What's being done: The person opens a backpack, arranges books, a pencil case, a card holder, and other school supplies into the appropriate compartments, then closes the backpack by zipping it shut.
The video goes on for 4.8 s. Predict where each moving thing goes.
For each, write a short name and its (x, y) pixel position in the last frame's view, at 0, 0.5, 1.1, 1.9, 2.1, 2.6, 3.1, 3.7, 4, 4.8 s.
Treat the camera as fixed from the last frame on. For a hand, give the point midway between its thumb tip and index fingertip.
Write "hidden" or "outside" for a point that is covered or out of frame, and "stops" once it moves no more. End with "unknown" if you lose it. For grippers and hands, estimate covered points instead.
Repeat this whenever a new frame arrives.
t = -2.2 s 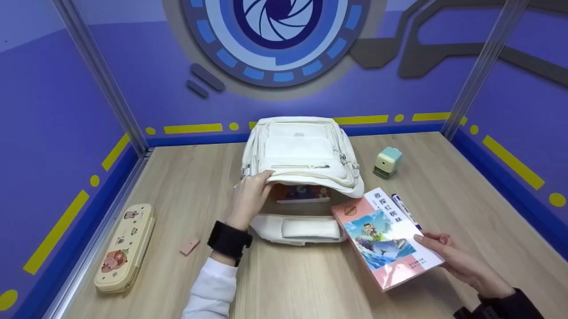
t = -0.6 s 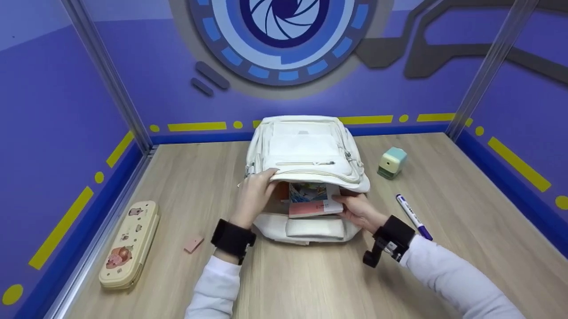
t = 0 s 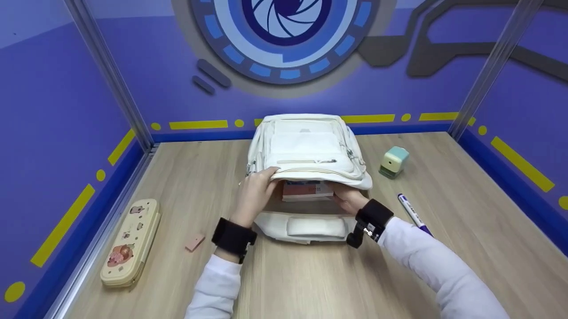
left hand: (283, 178) (284, 178) (283, 180) (284, 196) (283, 200) (284, 204) (286, 212) (248, 190) (247, 186) (249, 184)
right hand: (324, 181) (327, 178) (337, 190) (376, 194) (357, 192) (329, 208) (328, 213) (329, 218) stops

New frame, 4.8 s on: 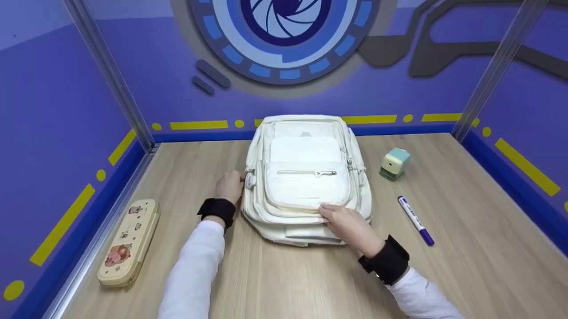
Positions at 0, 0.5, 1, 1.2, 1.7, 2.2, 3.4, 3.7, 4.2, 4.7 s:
left hand: (248, 185) (239, 192) (237, 209) (239, 215) (241, 224) (252, 231) (276, 230) (272, 233) (277, 233) (280, 231)

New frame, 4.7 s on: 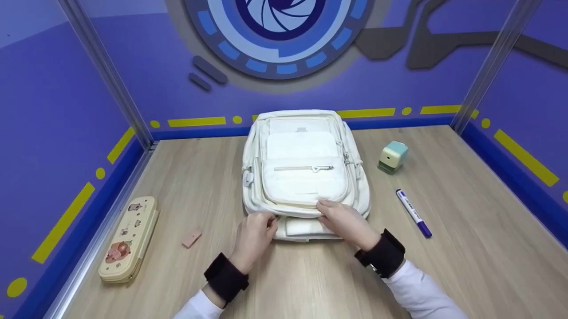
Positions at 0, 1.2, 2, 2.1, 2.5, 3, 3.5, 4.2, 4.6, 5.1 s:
left hand: (278, 226) (286, 226) (312, 228) (312, 228) (309, 230) (295, 210) stops
right hand: (323, 218) (323, 217) (322, 216) (322, 216) (322, 215) (322, 214) (325, 215) (314, 226) (321, 227) (327, 229)

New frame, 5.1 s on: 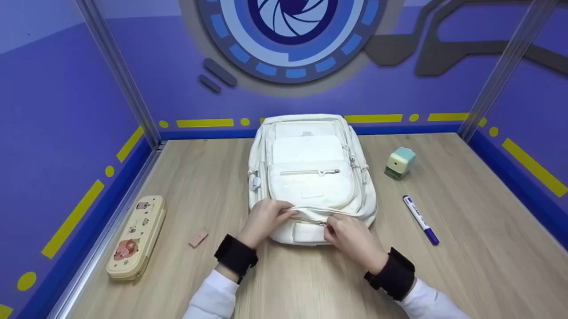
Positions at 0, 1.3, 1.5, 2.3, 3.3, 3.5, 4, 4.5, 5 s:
right hand: (334, 233) (382, 225) (386, 220) (384, 197) (373, 176) (374, 176) (366, 167) (352, 164) (356, 162)

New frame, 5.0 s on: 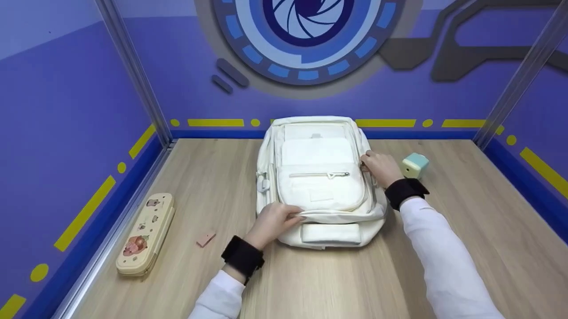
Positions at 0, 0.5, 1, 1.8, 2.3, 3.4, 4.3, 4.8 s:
right hand: (366, 167) (369, 169) (371, 175) (375, 190) (377, 197) (380, 215) (378, 222) (369, 226)

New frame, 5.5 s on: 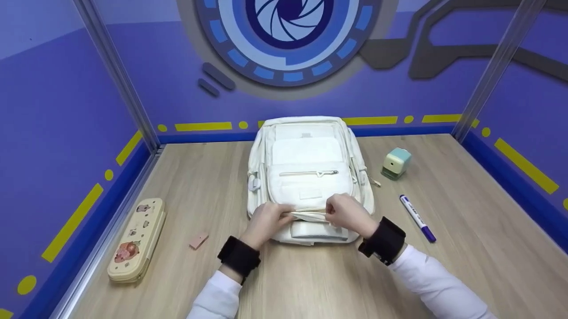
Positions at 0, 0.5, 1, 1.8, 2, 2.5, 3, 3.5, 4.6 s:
left hand: (297, 218) (298, 218) (298, 218) (297, 218) (298, 217) (300, 217) (308, 210) (309, 216) (284, 215)
right hand: (334, 219) (311, 218) (309, 211) (329, 213) stops

